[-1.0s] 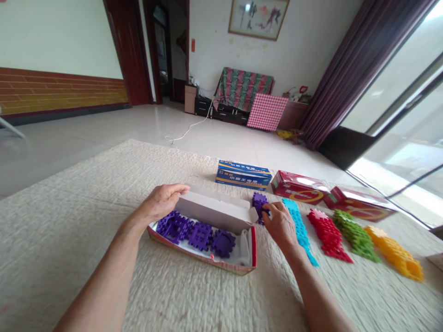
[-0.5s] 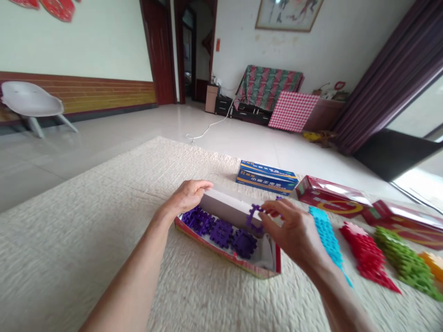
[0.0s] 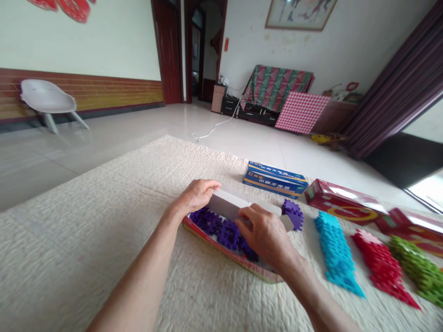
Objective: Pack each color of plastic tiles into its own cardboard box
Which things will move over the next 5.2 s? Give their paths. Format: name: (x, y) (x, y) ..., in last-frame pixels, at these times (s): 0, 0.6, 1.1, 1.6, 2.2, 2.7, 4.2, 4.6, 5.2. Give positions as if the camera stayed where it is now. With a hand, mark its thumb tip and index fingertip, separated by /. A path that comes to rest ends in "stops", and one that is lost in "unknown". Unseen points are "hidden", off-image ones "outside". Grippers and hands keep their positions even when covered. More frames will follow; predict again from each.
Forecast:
purple solid square tile: hidden (295, 216) (295, 217) (294, 237) (293, 218) (235, 232) (230, 233) stops
purple lattice tile: hidden hidden hidden hidden hidden hidden (292, 236) (295, 234) (258, 243)
right hand: (242, 219)/(241, 221) (304, 217)/(298, 210) (303, 220)/(298, 214) (303, 234)/(300, 233) (296, 228)/(296, 218) (242, 244)/(240, 234) (302, 233)/(296, 230) (300, 240)/(296, 231) (268, 254)/(262, 240)

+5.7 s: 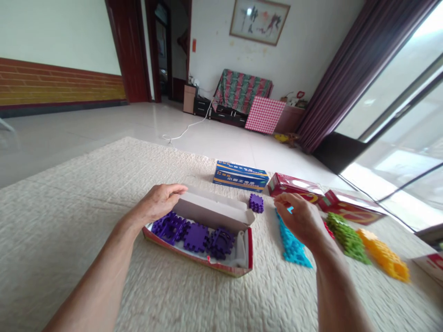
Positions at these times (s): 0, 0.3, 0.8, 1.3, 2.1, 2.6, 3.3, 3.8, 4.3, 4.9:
purple solid square tile: (256, 201) (257, 202) (258, 201) (204, 217) (175, 222) stops
purple lattice tile: hidden hidden hidden (247, 205) (253, 203) (255, 203) (218, 210) (198, 234) stops
right hand: (277, 202)/(274, 203) (264, 205)/(258, 196) (262, 205)/(258, 198) (208, 229)/(205, 215) (223, 203)/(221, 202) (262, 207)/(254, 199) (222, 223)/(219, 210) (205, 238)/(203, 229) (264, 208)/(256, 198) (257, 209)/(253, 203)

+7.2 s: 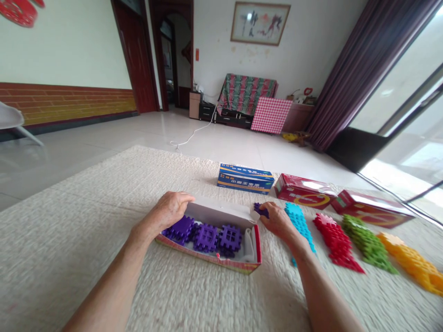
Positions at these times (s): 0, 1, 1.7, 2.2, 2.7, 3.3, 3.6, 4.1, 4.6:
purple solid square tile: (261, 209) (186, 224) (190, 225) stops
purple solid square tile: hidden (254, 209) (261, 208) (269, 196) (214, 231) hidden hidden hidden hidden
right hand: (266, 215)/(260, 210) (187, 234)/(186, 220) (272, 213)/(261, 201) (267, 202)/(266, 192) (216, 240)/(209, 228) (201, 228)/(191, 231) (198, 231)/(185, 236) (192, 235)/(181, 246) (197, 232)/(187, 227)

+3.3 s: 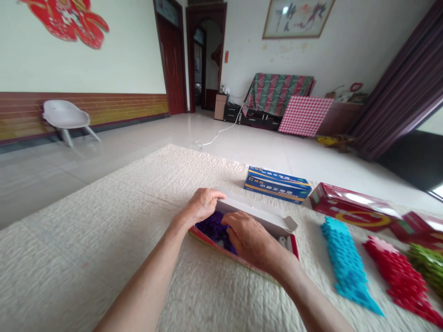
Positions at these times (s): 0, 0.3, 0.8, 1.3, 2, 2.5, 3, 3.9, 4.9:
red and green cardboard box: (242, 238) (242, 238) (243, 238) (243, 237) (243, 238) (251, 242) (278, 272) (271, 276) (269, 273)
purple solid square tile: hidden hidden hidden hidden (245, 244) (245, 244) (245, 244) (272, 281) (269, 275)
left hand: (215, 198)/(227, 199) (215, 199)/(227, 199) (215, 199)/(228, 199) (215, 199)/(227, 199) (202, 186)/(209, 180) (213, 196)/(213, 185) (222, 201)/(228, 213) (251, 210)/(260, 201) (253, 212)/(261, 211)
right hand: (232, 230)/(222, 231) (230, 232)/(217, 234) (225, 234)/(213, 244) (228, 233)/(218, 226) (307, 206)/(318, 192) (309, 226)/(296, 219) (380, 274)/(334, 250) (287, 311)/(271, 276) (278, 301)/(278, 287)

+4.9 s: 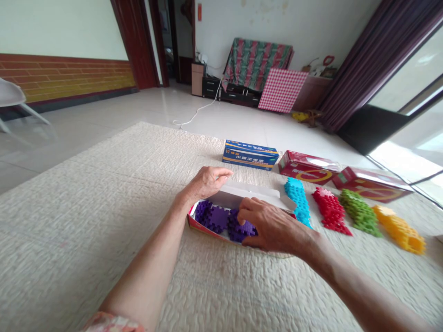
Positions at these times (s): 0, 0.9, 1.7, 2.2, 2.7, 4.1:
left hand: (226, 177)/(234, 175) (226, 177)/(234, 176) (226, 176)/(234, 175) (226, 176)/(234, 176) (226, 176)/(234, 176) (220, 170)/(228, 168)
right hand: (244, 238)/(244, 228) (247, 233)/(237, 225) (246, 227)/(242, 228) (242, 233)/(244, 233) (244, 232)/(245, 230) (220, 223)/(222, 215)

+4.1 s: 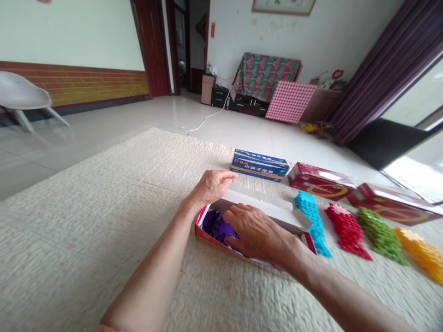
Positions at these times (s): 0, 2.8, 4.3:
red and green cardboard box: (252, 232) (256, 252) (256, 254)
left hand: (230, 180)/(239, 178) (212, 205)/(211, 195) (206, 217)/(210, 215)
right hand: (228, 236)/(231, 228) (334, 276)/(318, 239) (316, 276)/(315, 247)

